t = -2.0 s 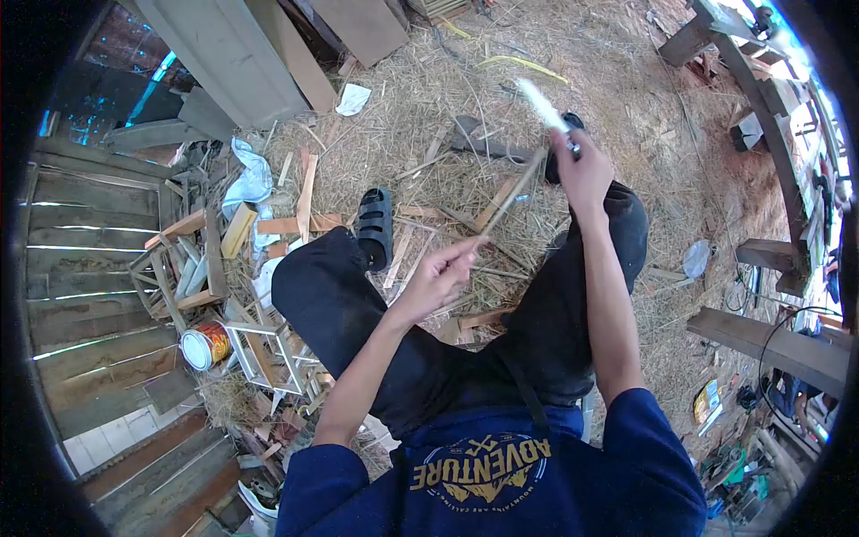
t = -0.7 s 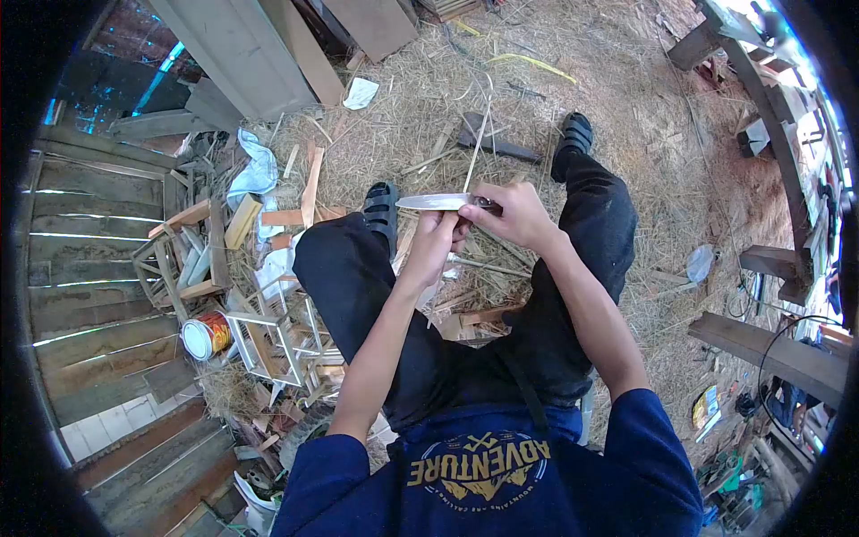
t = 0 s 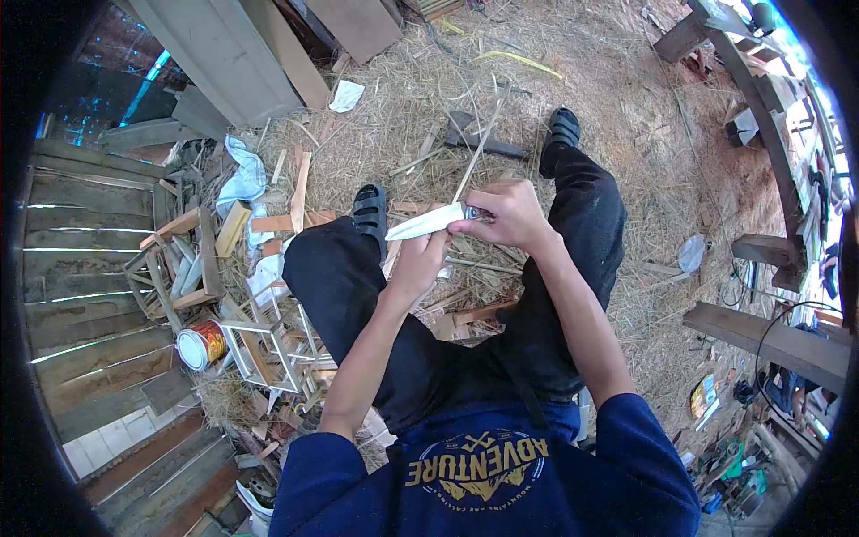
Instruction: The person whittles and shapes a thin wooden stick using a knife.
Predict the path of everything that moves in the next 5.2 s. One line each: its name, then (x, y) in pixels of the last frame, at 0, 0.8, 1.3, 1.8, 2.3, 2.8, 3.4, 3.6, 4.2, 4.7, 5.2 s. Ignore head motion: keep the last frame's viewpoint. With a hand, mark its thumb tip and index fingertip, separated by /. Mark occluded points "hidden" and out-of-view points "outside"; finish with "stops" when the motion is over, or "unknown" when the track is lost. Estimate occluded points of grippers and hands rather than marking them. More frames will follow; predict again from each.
steel knife with dark handle: (442, 219) (484, 170) (509, 144) (494, 135) (466, 156) (455, 186) (478, 154) (471, 155) (476, 157) (444, 195) (474, 154)
thin wooden stick: (448, 219) (447, 220) (443, 233) (458, 247) (428, 243) (429, 243) (433, 248) stops
left hand: (445, 222)/(453, 223) (442, 221)/(448, 235) (443, 221)/(458, 227) (463, 205)/(480, 200) (434, 196)/(449, 184) (438, 202)/(446, 186) (450, 205)/(459, 189) (447, 203)/(458, 188) (448, 205)/(460, 190) (445, 210)/(449, 194) (448, 213)/(451, 194)
right hand: (454, 229)/(478, 210) (493, 182)/(519, 170) (516, 159)/(536, 163) (503, 154)/(517, 159) (476, 171)/(491, 166) (466, 201)/(484, 190) (490, 167)/(506, 176) (482, 170)/(492, 182) (484, 162)/(494, 183) (457, 207)/(473, 200) (484, 166)/(491, 193)

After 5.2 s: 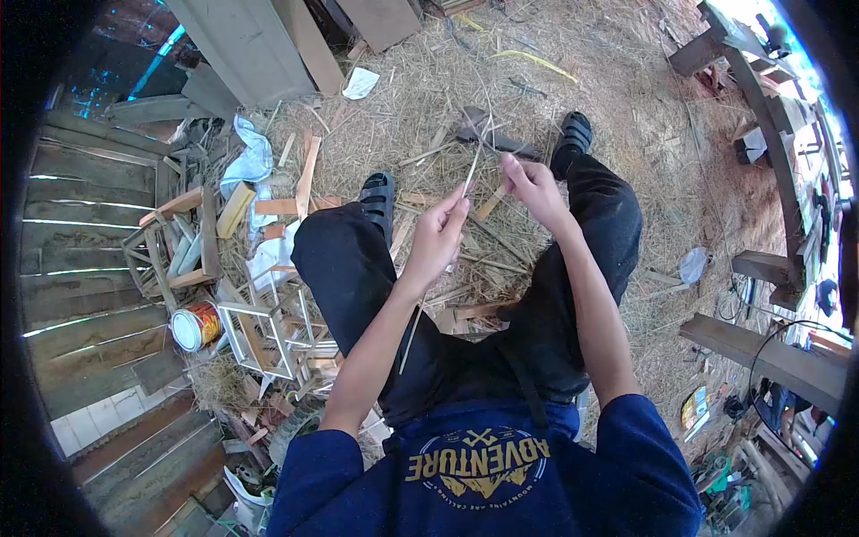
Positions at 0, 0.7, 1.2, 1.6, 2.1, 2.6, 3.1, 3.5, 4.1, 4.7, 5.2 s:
steel knife with dark handle: (494, 148) (486, 154) (463, 186) (490, 152) (482, 158) (484, 152) (459, 199) (478, 166) (490, 157) (475, 180) (486, 161)
left hand: (466, 203)/(469, 186) (465, 202)/(465, 185) (462, 201)/(463, 188) (466, 201)/(465, 186) (462, 201)/(465, 190) (463, 205)/(463, 190) (455, 209)/(459, 204) (461, 193)/(460, 182) (463, 209)/(459, 191) (467, 208)/(466, 190) (461, 213)/(460, 197)
right hand: (504, 159)/(508, 188) (494, 167)/(516, 175) (473, 198)/(492, 200) (501, 167)/(515, 177) (485, 175)/(510, 176) (488, 170)/(512, 175) (470, 209)/(495, 204) (485, 178)/(509, 175) (498, 170)/(520, 171) (484, 191)/(506, 187) (495, 173)/(522, 175)

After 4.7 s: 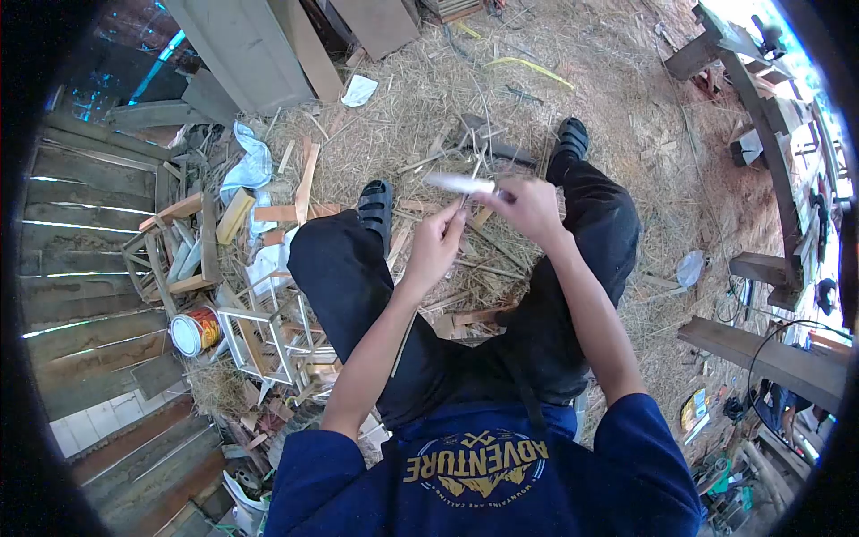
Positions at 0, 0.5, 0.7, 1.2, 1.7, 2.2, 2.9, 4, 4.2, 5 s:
steel knife with dark handle: (471, 187) (482, 168) (471, 192) (477, 188) (467, 195) (482, 161) (468, 181) (476, 173) (460, 198) (458, 206)
right hand: (480, 197)/(502, 193) (491, 180)/(518, 181) (481, 204)/(505, 196) (478, 201)/(503, 201) (478, 203)/(498, 202) (487, 176)/(508, 185) (473, 190)/(498, 195) (476, 195)/(500, 198) (471, 207)/(495, 201) (467, 216)/(491, 208)

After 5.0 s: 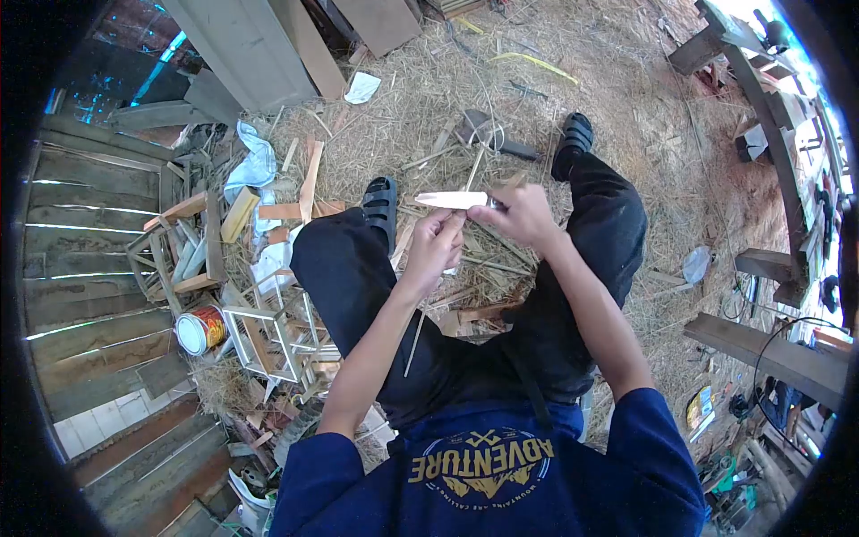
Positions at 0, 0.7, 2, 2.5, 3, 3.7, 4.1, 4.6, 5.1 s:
steel knife with dark handle: (463, 201) (466, 203) (473, 180) (482, 161) (479, 160) (509, 138) (488, 159) stops
thin wooden stick: (447, 248) (449, 248) (444, 241) (447, 242) (452, 241) (452, 261) (438, 261) (388, 232) (377, 103)
left hand: (463, 214)/(469, 195) (467, 215)/(469, 195) (457, 206)/(460, 186) (463, 211)/(464, 191) (470, 203)/(471, 183) (469, 206)/(471, 188) (469, 208)/(475, 194) (435, 192)/(458, 188) (454, 197)/(440, 179)
right hand: (472, 211)/(497, 203) (475, 213)/(490, 205) (480, 193)/(505, 191) (485, 179)/(510, 189) (485, 177)/(511, 185) (499, 165)/(518, 144) (492, 182)/(498, 166) (487, 186)/(487, 177) (472, 191)/(472, 192)

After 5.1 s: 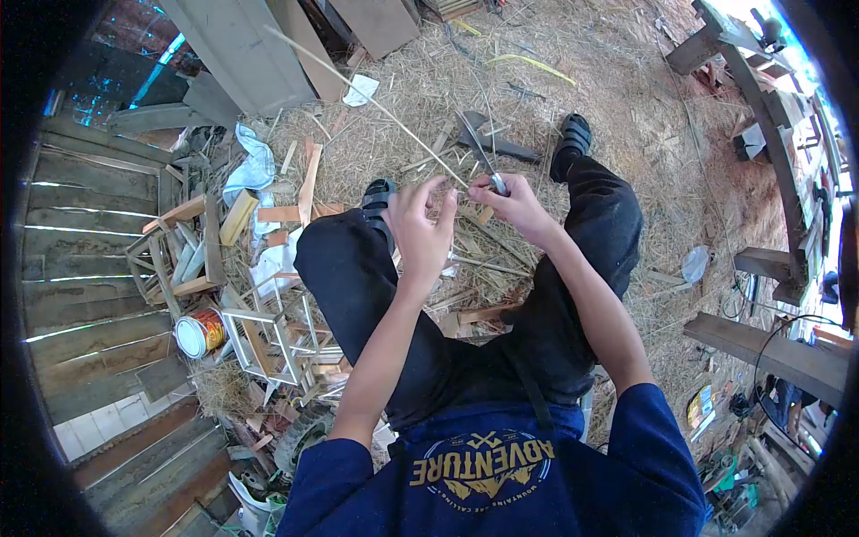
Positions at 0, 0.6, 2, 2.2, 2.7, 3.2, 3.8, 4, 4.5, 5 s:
steel knife with dark handle: (485, 161) (475, 169) (456, 192) (459, 193) (460, 194) (451, 200) (458, 195) (462, 188) (508, 148) (495, 149)
thin wooden stick: (376, 105) (417, 96) (486, 118) (485, 120) (480, 117) (489, 124) (490, 119) (483, 119) (482, 152) (477, 135)
left hand: (453, 198)/(440, 180) (451, 187)/(454, 187) (457, 192)/(463, 199) (460, 196)/(468, 205) (454, 203)/(463, 214) (457, 205)/(464, 205) (456, 202)/(462, 211) (453, 199)/(461, 213) (453, 217)/(459, 234) (461, 207)/(468, 203)
right hand: (472, 193)/(471, 194) (462, 194)/(452, 197) (475, 203)/(483, 187) (480, 200)/(486, 183) (479, 206)/(487, 198) (469, 212)/(479, 198) (476, 208)/(487, 192) (479, 200)/(492, 188) (522, 163)/(534, 157) (509, 166)/(521, 157)

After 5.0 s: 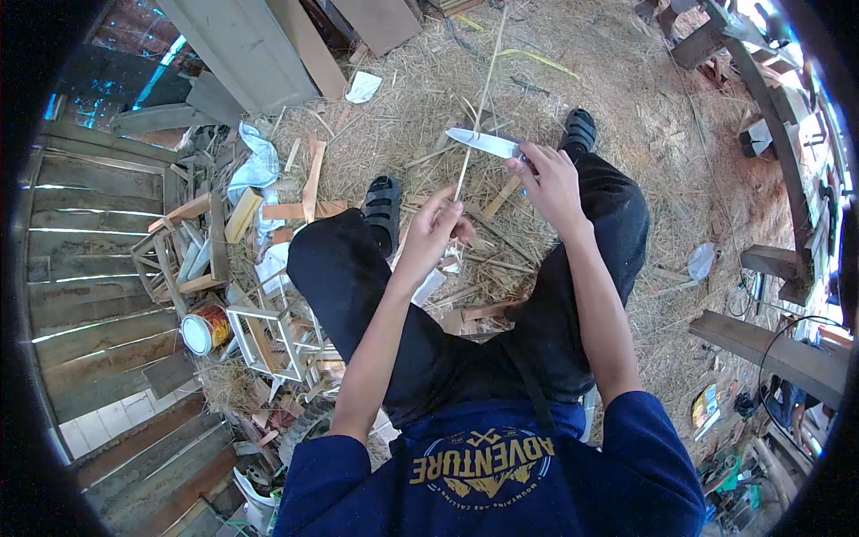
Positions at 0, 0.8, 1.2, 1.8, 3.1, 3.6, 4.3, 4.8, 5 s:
steel knife with dark handle: (494, 146) (424, 203) (458, 207) (407, 187) (428, 147) (405, 193) (467, 127) (410, 176) (402, 186)
thin wooden stick: (475, 132) (423, 129) (439, 131) (418, 117) (375, 145) (417, 137) (420, 168) (418, 151) (424, 147)
left hand: (460, 205)/(467, 201) (418, 216)/(432, 217) (443, 217)/(452, 213) (422, 197)/(427, 193) (386, 199)/(401, 199) (409, 206)/(420, 201) (407, 226)/(412, 201) (408, 201)/(412, 190) (411, 204)/(417, 196)
right hand: (508, 163)/(521, 153) (449, 220)/(462, 199) (483, 223)/(496, 204) (429, 199)/(437, 182) (447, 162)/(454, 151) (430, 202)/(433, 183) (483, 139)/(493, 132) (430, 188)/(439, 171) (423, 198)/(431, 180)

